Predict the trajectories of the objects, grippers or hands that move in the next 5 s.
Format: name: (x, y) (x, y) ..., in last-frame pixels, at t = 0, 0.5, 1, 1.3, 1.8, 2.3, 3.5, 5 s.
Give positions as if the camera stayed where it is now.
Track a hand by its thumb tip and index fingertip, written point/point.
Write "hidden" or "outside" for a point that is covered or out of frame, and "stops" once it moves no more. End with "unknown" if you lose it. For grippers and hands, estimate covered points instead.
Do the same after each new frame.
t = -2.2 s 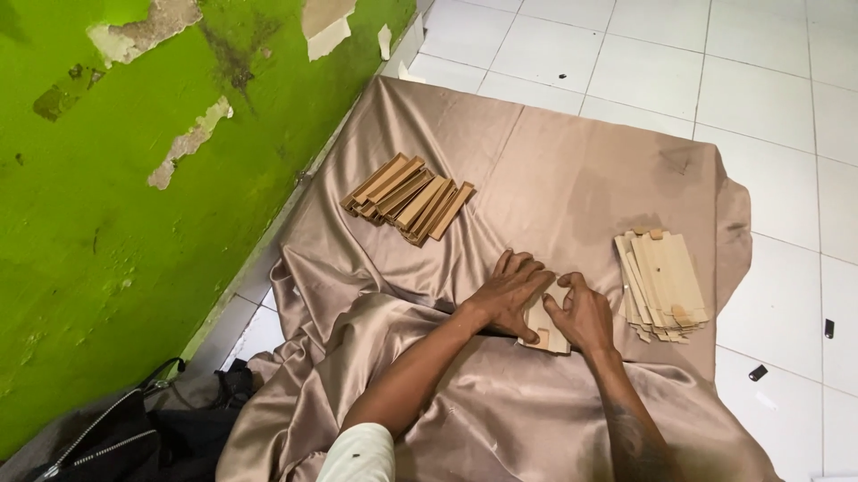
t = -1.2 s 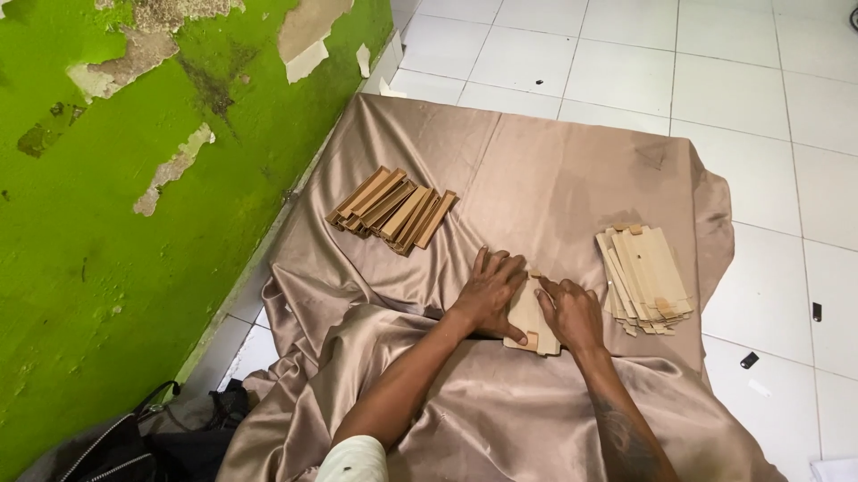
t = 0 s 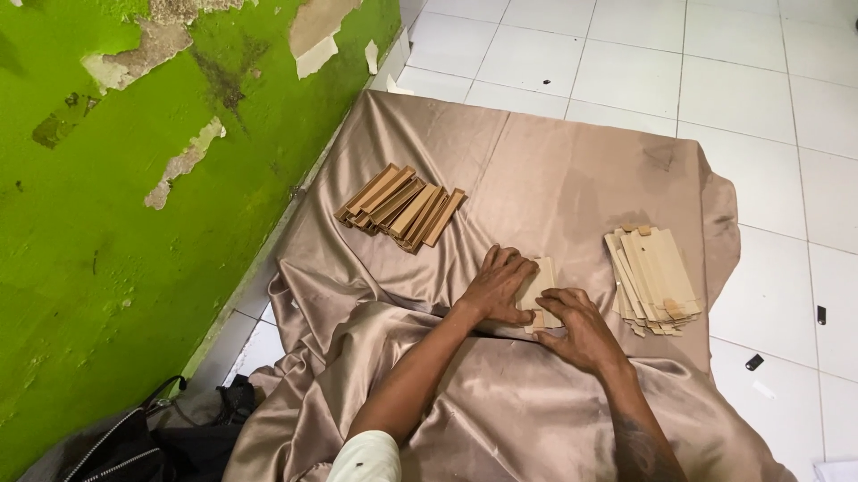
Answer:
tan cardboard box blank: (539, 295) (537, 292) (537, 290) (527, 290) (540, 289) (538, 282) (544, 278) (551, 280)
left hand: (531, 319)/(536, 273) (534, 326)/(537, 274) (533, 323)/(536, 271) (514, 279)/(506, 264) (506, 270)/(514, 270) (498, 283)/(502, 279) (517, 287)/(515, 269) (540, 290)/(538, 282)
right hand: (537, 339)/(536, 307) (542, 333)/(544, 318) (540, 315)/(538, 302) (535, 315)/(531, 304) (582, 304)/(571, 299) (577, 317)/(566, 305) (567, 293)/(574, 293) (562, 295)/(556, 285)

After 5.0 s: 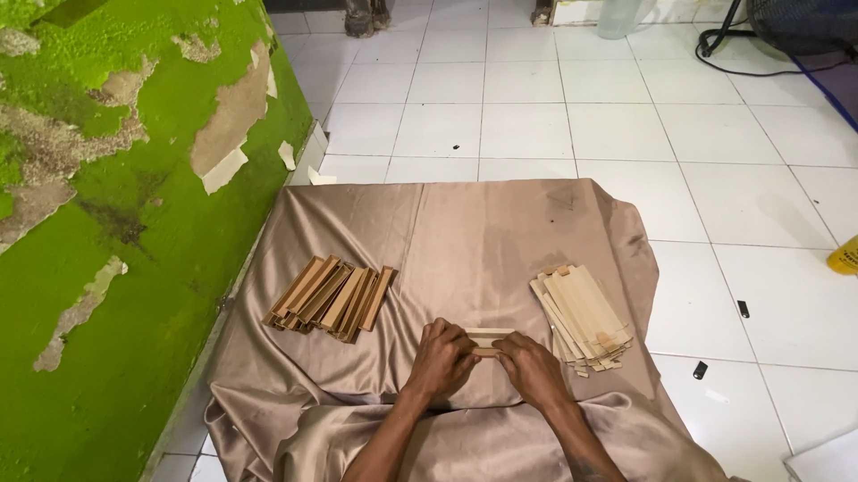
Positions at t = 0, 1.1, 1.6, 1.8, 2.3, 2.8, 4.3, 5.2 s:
tan cardboard box blank: (487, 343) (486, 344) (486, 344) (485, 344) (480, 346) (483, 346) (488, 358) (487, 362)
left hand: (478, 356)/(474, 348) (474, 356)/(474, 355) (471, 362)/(471, 354) (475, 361)/(474, 359) (456, 359)/(456, 357) (472, 360)/(469, 360) (483, 371)/(480, 369) (480, 372)/(475, 367)
right hand: (500, 355)/(493, 346) (503, 359)/(498, 357) (506, 359)/(502, 358) (495, 359)/(493, 362) (502, 360)/(498, 359) (489, 360)/(491, 362) (498, 359)/(498, 359) (496, 374)/(498, 373)

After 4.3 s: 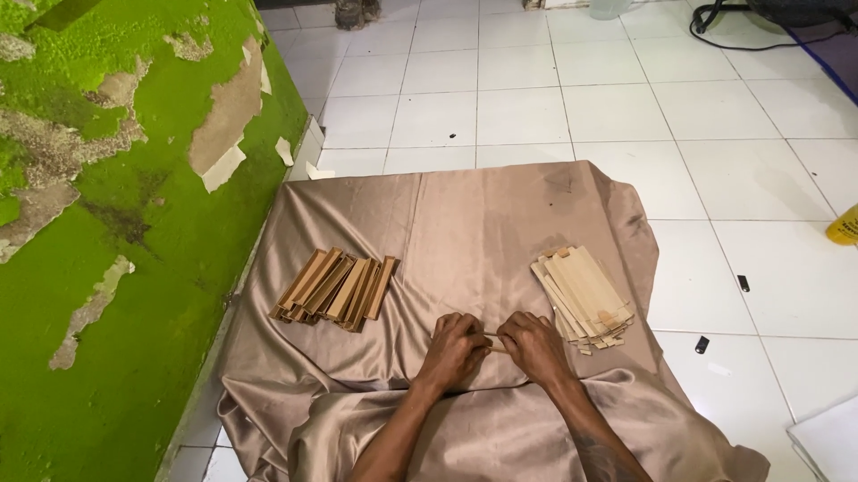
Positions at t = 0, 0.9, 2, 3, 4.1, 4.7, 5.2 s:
tan cardboard box blank: (492, 340) (491, 344) (486, 343) (485, 311) (482, 313) (481, 311) (482, 319)
left hand: (487, 353)/(485, 350) (484, 353)/(480, 350) (474, 348)/(472, 344) (477, 352)/(484, 327) (475, 367)/(477, 338) (473, 346)/(471, 338) (480, 363)/(480, 340)
right hand: (502, 341)/(502, 340) (501, 355)/(502, 353) (497, 348)/(494, 344) (484, 359)/(482, 340) (490, 362)/(484, 342) (492, 355)/(493, 352) (496, 353)/(492, 348)

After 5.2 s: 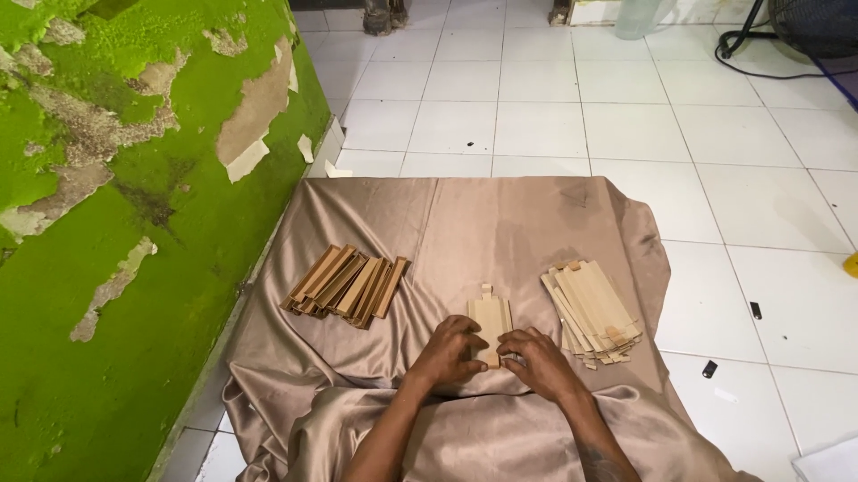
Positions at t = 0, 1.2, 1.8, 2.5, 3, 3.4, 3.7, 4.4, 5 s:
tan cardboard box blank: (489, 325) (490, 327) (484, 320) (493, 323) (493, 345) (488, 345) (492, 341) stops
left hand: (485, 369)/(486, 347) (485, 367)/(487, 345) (490, 355)/(483, 337) (491, 370)/(490, 343) (474, 326)/(460, 307) (464, 335)/(448, 329) (466, 337)/(448, 338) (473, 344)/(468, 344) (480, 348)/(470, 343)
right hand: (502, 361)/(497, 356) (496, 358)/(494, 356) (492, 360)/(495, 361) (496, 358)/(498, 362) (521, 355)/(510, 324) (513, 345)/(521, 324) (517, 341)/(525, 325) (510, 347)/(514, 322) (507, 345)/(509, 326)

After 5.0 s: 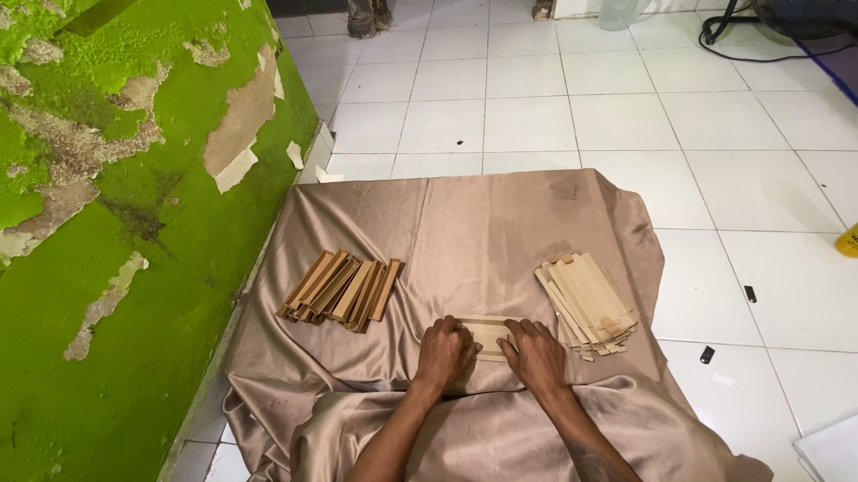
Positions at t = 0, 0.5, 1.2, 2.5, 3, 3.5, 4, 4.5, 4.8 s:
left hand: (477, 348)/(466, 343) (456, 341)/(457, 333) (454, 336)/(452, 331) (459, 347)/(458, 332) (459, 343)/(457, 332) (461, 342)/(457, 332) (471, 351)/(464, 332) (470, 349)/(468, 337) (467, 335)/(466, 335)
right hand: (502, 343)/(504, 325) (537, 339)/(524, 335) (531, 335)/(529, 329) (536, 348)/(522, 338) (524, 344)/(522, 330) (526, 341)/(522, 329) (533, 340)/(519, 334) (529, 343)/(518, 336) (518, 343)/(511, 341)

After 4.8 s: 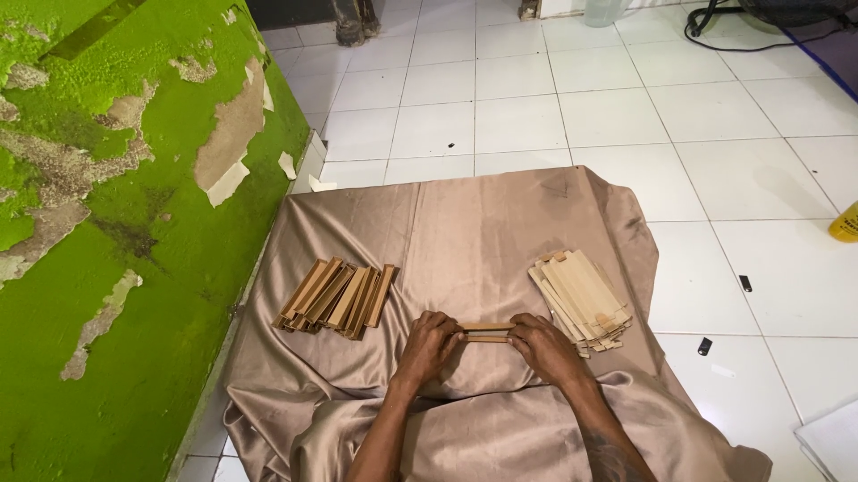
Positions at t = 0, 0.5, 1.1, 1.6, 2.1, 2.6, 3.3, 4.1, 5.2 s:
tan cardboard box blank: (485, 332) (485, 334) (487, 330) (482, 329) (480, 328) (482, 334) (482, 331) (472, 319) (462, 328)
left hand: (462, 336)/(461, 335) (460, 343)/(459, 334) (470, 349)/(469, 334) (460, 342)/(460, 328) (458, 344)/(454, 333) (465, 353)/(463, 342) (458, 334)/(455, 330) (473, 340)/(470, 343) (465, 322)/(471, 320)
right hand: (512, 341)/(506, 340) (512, 341)/(505, 333) (502, 345)/(503, 332) (502, 350)/(495, 324) (505, 346)/(500, 338) (504, 346)/(504, 344) (508, 349)/(505, 333) (474, 348)/(483, 325) (491, 343)/(487, 335)

